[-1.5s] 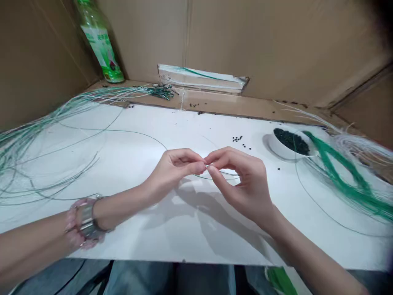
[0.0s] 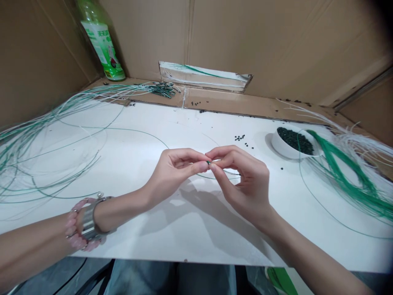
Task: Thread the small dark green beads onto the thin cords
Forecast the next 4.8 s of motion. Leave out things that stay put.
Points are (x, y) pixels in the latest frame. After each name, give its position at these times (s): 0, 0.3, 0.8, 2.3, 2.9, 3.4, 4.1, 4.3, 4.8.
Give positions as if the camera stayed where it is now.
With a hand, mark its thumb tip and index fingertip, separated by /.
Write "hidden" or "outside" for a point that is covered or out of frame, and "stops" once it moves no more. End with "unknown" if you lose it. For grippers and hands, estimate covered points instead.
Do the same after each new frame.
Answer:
thin green and white cord pair: (208, 178) (208, 178) (206, 179) (206, 179) (203, 177) (207, 179) (211, 194) (213, 196) (214, 200)
small dark green bead: (208, 163) (208, 161) (207, 159) (206, 160) (203, 158) (211, 152) (223, 142) hidden hidden
left hand: (211, 165)/(210, 164) (210, 164)/(207, 165) (208, 161)/(205, 162) (205, 162)/(207, 167) (199, 157)/(198, 161) (205, 149)/(203, 152) (218, 142)/(213, 143) (220, 118)/(219, 126) unknown
right hand: (212, 167)/(215, 176) (213, 164)/(212, 172) (215, 163)/(213, 169) (209, 165)/(208, 168) (211, 164)/(208, 165) (217, 154)/(215, 159) (228, 145)/(230, 151) (233, 143)/(237, 150) (227, 150)/(229, 151)

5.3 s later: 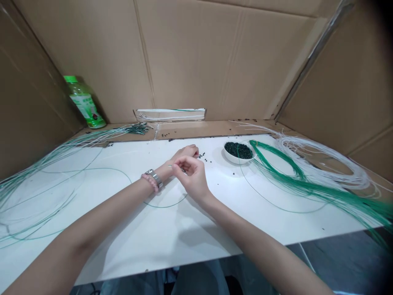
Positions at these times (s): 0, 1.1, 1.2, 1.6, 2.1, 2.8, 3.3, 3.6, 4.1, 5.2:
thin green and white cord pair: (162, 206) (155, 205) (155, 203) (155, 202) (156, 202) (155, 200) (155, 202) (155, 202) (155, 203) (158, 203)
left hand: (200, 152)/(200, 149) (162, 178)/(165, 179) (162, 179)/(163, 179) (164, 182)/(164, 179) (164, 181)/(165, 181) (163, 180)/(162, 181) (161, 176)/(156, 178) (161, 176)/(156, 178) (161, 178)/(158, 180) (160, 182)/(162, 184)
right hand: (173, 166)/(174, 168) (171, 175)/(169, 178) (171, 175)/(168, 178) (170, 182)/(164, 182) (168, 182)/(166, 185) (167, 181)/(162, 184) (168, 179)/(165, 183) (170, 180)/(166, 183) (169, 179)/(165, 183) (169, 182)/(163, 186)

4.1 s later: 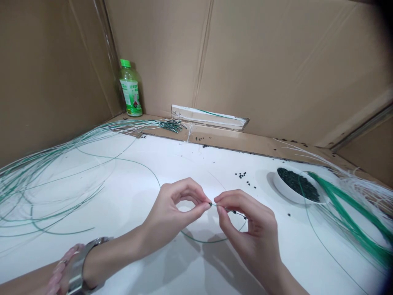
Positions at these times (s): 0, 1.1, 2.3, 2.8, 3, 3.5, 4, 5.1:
thin green and white cord pair: (203, 242) (204, 241) (202, 243) (216, 262) (221, 264) (223, 266) (216, 260) (207, 254)
small dark green bead: (211, 204) (210, 206) (207, 198) hidden hidden hidden hidden (237, 218)
small dark green bead: hidden hidden hidden hidden hidden hidden (226, 179) (215, 202)
right hand: (221, 208)/(218, 214) (219, 212)/(213, 217) (212, 203)/(207, 204) (232, 200)/(230, 203) (231, 203)/(228, 206) (230, 204)/(226, 207) (241, 194)/(239, 199) (220, 210)/(222, 218)

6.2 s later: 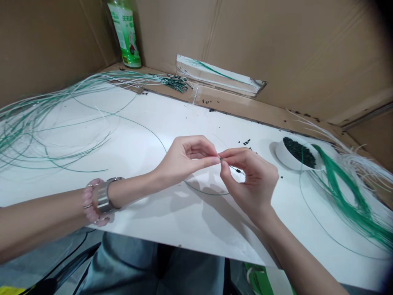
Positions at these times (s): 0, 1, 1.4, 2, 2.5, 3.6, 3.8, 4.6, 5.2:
thin green and white cord pair: (208, 193) (208, 194) (207, 195) (207, 194) (208, 195) (199, 190) (199, 189) (204, 194) (204, 193)
small dark green bead: (219, 157) (219, 156) (218, 155) (218, 157) (218, 155) (218, 149) hidden hidden hidden
left hand: (222, 162)/(218, 158) (222, 160)/(220, 156) (221, 157)/(217, 159) (220, 159)/(217, 160) (216, 156)/(220, 160) (215, 150)/(214, 148) (224, 128)/(226, 125) (240, 140)/(237, 138) (211, 136)/(208, 136)
right hand: (222, 165)/(223, 170) (222, 161)/(221, 164) (222, 161)/(221, 162) (224, 163)/(219, 166) (222, 159)/(220, 163) (224, 153)/(219, 155) (225, 154)/(221, 155) (213, 166)/(215, 170) (224, 157)/(222, 160)

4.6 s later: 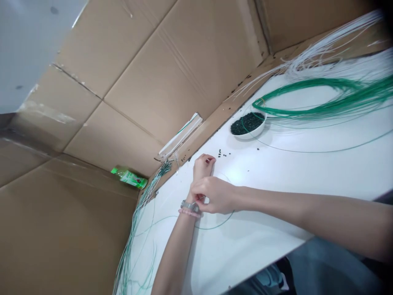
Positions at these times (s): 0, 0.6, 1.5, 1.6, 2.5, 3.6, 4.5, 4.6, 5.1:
thin green and white cord pair: (212, 228) (208, 228) (203, 226) (203, 226) (203, 226) (200, 228) (202, 231) (202, 232) (206, 229)
small dark green bead: hidden (190, 188) (196, 202) (196, 203) (194, 204) (186, 209) hidden hidden hidden
left hand: (216, 158)/(216, 157) (188, 188)/(189, 187) (194, 200)/(199, 202) (194, 201)/(199, 202) (194, 203)/(196, 203) (186, 209)/(187, 207) (184, 161)/(183, 161) (185, 160)/(184, 161) (221, 123)/(221, 122)
right hand: (202, 203)/(204, 205) (201, 192)/(200, 196) (205, 200)/(204, 206) (205, 200)/(203, 206) (205, 201)/(204, 207) (204, 202)/(203, 207) (201, 200)/(205, 205) (201, 201)/(205, 205) (203, 206)/(205, 208)

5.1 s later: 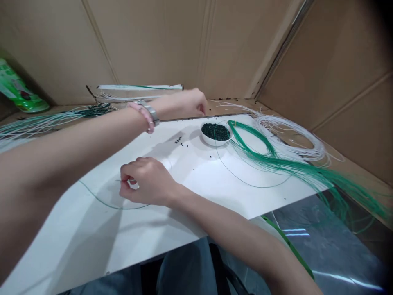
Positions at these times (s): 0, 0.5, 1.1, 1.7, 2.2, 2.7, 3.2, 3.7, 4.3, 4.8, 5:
thin green and white cord pair: (114, 207) (114, 207) (115, 209) (120, 210) (114, 212) (111, 213) (108, 212) (104, 212) (106, 212) stops
small dark green bead: hidden hidden hidden hidden (116, 127) (123, 160) (124, 164) (122, 166) (126, 166) stops
left hand: (199, 114)/(199, 113) (208, 134)/(211, 137) (182, 106)/(182, 109) (210, 127)/(210, 128) (118, 128)/(120, 128) (121, 161)/(124, 160) (126, 167)/(124, 164) (124, 169)/(121, 166) (128, 168)/(123, 166) stops
right hand: (126, 182)/(128, 185) (123, 187)/(128, 187) (130, 184)/(130, 187) (133, 183)/(133, 186) (137, 161)/(136, 167) (136, 169)/(132, 172) (138, 170)/(132, 172) (135, 172)/(127, 176) stops

